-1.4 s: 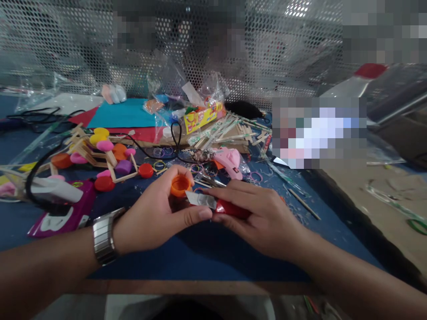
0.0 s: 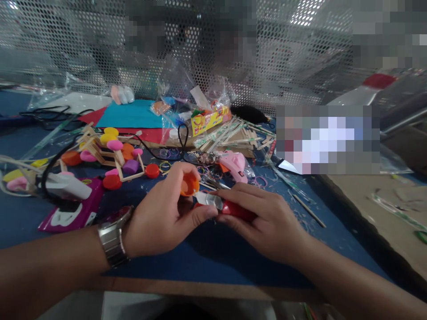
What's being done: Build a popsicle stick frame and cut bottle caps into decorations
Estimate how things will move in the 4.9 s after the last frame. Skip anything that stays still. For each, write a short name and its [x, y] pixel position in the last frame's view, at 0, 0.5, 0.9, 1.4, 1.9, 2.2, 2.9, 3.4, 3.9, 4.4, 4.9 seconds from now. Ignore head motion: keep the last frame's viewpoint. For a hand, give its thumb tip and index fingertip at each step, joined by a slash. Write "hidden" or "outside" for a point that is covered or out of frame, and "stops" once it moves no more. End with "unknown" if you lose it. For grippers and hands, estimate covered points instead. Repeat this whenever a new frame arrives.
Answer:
orange bottle cap: [189, 184] [192, 184] [195, 190] [197, 191] [198, 191] [196, 186] [198, 186] [198, 188] [195, 184] [201, 186] [198, 182]
red and black utility knife: [232, 209] [232, 210] [248, 240] [259, 246] [262, 250] [264, 252] [266, 253] [257, 247] [264, 247] [261, 249] [264, 253]
left hand: [214, 202]/[198, 183] [203, 186]/[205, 181] [207, 194]/[210, 185] [207, 194]/[210, 188] [210, 197]/[212, 190] [208, 189]/[210, 185] [209, 190]/[209, 184] [211, 192]/[212, 184] [198, 180]/[208, 181] [211, 186]/[214, 184] [206, 179]/[210, 180]
right hand: [217, 211]/[209, 194] [221, 215]/[235, 236] [225, 210]/[219, 239] [227, 205]/[231, 243] [223, 205]/[232, 245] [226, 205]/[234, 246] [223, 205]/[234, 245] [220, 202]/[228, 239] [223, 199]/[233, 239] [220, 198]/[229, 237] [222, 202]/[233, 241]

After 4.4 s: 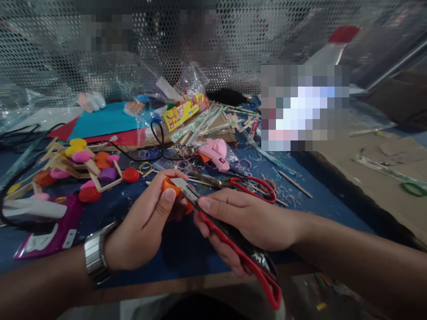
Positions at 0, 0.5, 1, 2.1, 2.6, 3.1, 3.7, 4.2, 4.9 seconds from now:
orange bottle cap: [170, 187] [167, 184] [170, 183] [166, 180] [164, 174] [170, 180] [173, 182] [167, 174] [168, 175]
red and black utility knife: [234, 241] [236, 244] [234, 242] [233, 240] [233, 240] [230, 239] [232, 232] stops
left hand: [177, 185]/[186, 181] [171, 179]/[182, 178] [178, 182]/[185, 174] [172, 178]/[181, 172] [169, 173]/[177, 168] [179, 180]/[182, 169] [182, 183]/[185, 172] [172, 173]/[177, 166] [174, 176]/[177, 165]

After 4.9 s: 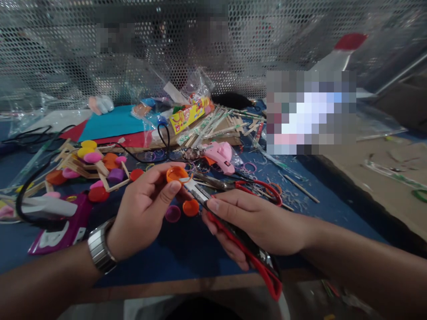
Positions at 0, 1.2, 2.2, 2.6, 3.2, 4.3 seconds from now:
orange bottle cap: [177, 176] [180, 179] [182, 184] [179, 177] [184, 183] [178, 180]
left hand: [183, 177]/[185, 167] [185, 178]/[186, 169] [188, 187]/[187, 174] [185, 180]/[188, 170] [193, 186]/[192, 175] [181, 177]/[189, 174]
right hand: [199, 198]/[213, 230] [206, 197]/[220, 230] [203, 197]/[217, 229] [206, 197]/[220, 229] [199, 200]/[214, 232] [207, 197]/[222, 230]

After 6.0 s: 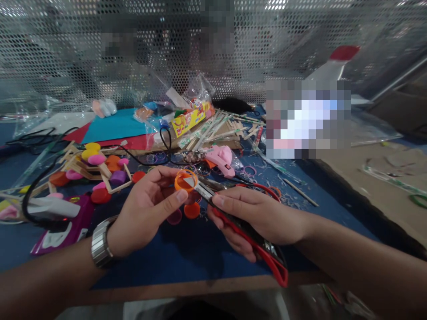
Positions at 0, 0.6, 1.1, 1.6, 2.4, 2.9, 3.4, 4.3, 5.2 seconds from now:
orange bottle cap: [185, 183] [182, 183] [186, 183] [180, 181] [184, 185] [180, 184] [182, 189] [176, 187] [192, 214]
red and black utility knife: [243, 228] [244, 232] [243, 229] [242, 232] [241, 231] [244, 234] [241, 233] [239, 224] [229, 212]
left hand: [192, 189]/[183, 177] [191, 189]/[178, 181] [188, 185]/[183, 176] [182, 178]/[176, 174] [194, 192]/[183, 174] [191, 189]/[183, 174] [198, 198]/[180, 180] [197, 196]/[174, 180] [203, 223]/[196, 225]
right hand: [206, 194]/[219, 225] [208, 200]/[222, 232] [207, 195]/[220, 227] [207, 198]/[221, 231] [208, 196]/[219, 229] [208, 199]/[222, 231] [204, 199]/[218, 230] [208, 198]/[216, 221] [208, 212]/[227, 233]

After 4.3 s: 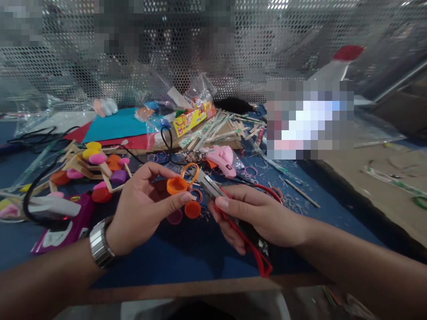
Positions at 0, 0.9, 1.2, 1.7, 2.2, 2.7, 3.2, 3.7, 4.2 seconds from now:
orange bottle cap: [177, 187] [192, 214] [190, 209] [194, 208] [192, 208] [193, 208] [196, 213] [200, 224] [199, 225]
red and black utility knife: [240, 224] [231, 212] [247, 204] [232, 185] [224, 188] [218, 198] [216, 201] [218, 192] [244, 156]
orange bottle cap: [193, 210] [193, 210] [193, 210] [193, 210] [193, 210] [193, 210] [194, 222] [197, 232] [193, 237]
left hand: [198, 196]/[175, 180] [204, 223]/[197, 225] [198, 213]/[189, 221] [203, 216]/[201, 198] [193, 217]/[199, 203] [193, 219]/[196, 198] [195, 226]/[194, 208] [203, 237]/[199, 225] [200, 238]/[200, 225]
right hand: [210, 198]/[217, 221] [209, 212]/[227, 233] [225, 216]/[251, 238] [210, 178]/[215, 193] [208, 191]/[201, 190] [206, 208]/[200, 201] [200, 216]/[206, 209] [208, 191]/[204, 180] [236, 164]/[227, 149]

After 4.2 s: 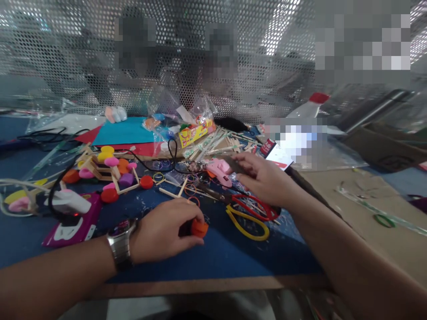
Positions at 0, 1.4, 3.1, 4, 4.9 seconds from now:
orange bottle cap: [199, 228] [195, 216] [198, 210] [186, 209] [189, 203]
pink hot glue gun: [219, 171] [213, 170] [248, 180] [241, 181] [237, 180]
orange bottle cap: [198, 234] [194, 224] [204, 213] [212, 211] [212, 211]
left hand: [200, 240]/[200, 227] [198, 229]/[196, 219] [191, 211]/[203, 212] [190, 212]/[200, 197] [188, 200]/[192, 191]
right hand: [234, 175]/[227, 162] [213, 178]/[219, 181] [224, 182]/[219, 181] [217, 186]/[231, 192] [215, 189]/[229, 193]

